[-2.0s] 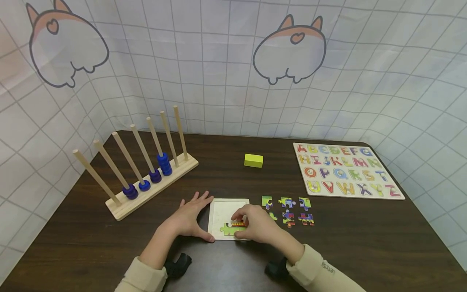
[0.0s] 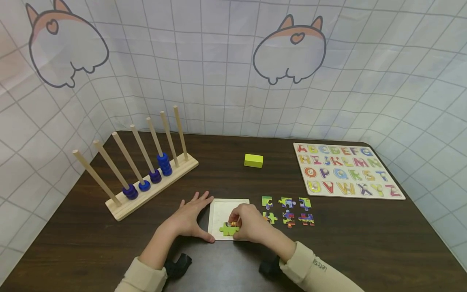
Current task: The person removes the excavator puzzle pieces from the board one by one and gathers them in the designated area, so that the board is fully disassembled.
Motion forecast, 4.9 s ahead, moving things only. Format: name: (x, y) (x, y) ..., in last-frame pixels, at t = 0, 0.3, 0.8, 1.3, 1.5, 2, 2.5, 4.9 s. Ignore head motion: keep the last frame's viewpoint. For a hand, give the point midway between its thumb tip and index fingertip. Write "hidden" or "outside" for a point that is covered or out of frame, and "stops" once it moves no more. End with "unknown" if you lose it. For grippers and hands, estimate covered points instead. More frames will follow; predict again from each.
green jigsaw edge piece with side tabs: (229, 230) (232, 230) (243, 229) (262, 229) (270, 232) (285, 236) (291, 238) hidden
right hand: (231, 228) (235, 228) (245, 227) (263, 227) (270, 228) (284, 233) (289, 235) (253, 225)

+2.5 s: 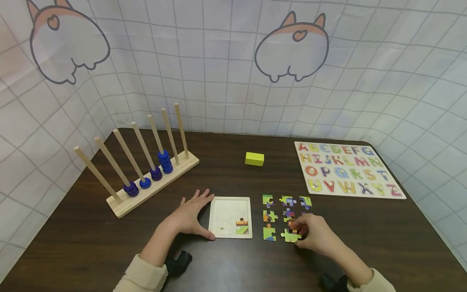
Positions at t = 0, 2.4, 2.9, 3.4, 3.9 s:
right hand: (289, 234) (253, 223) (243, 222) stops

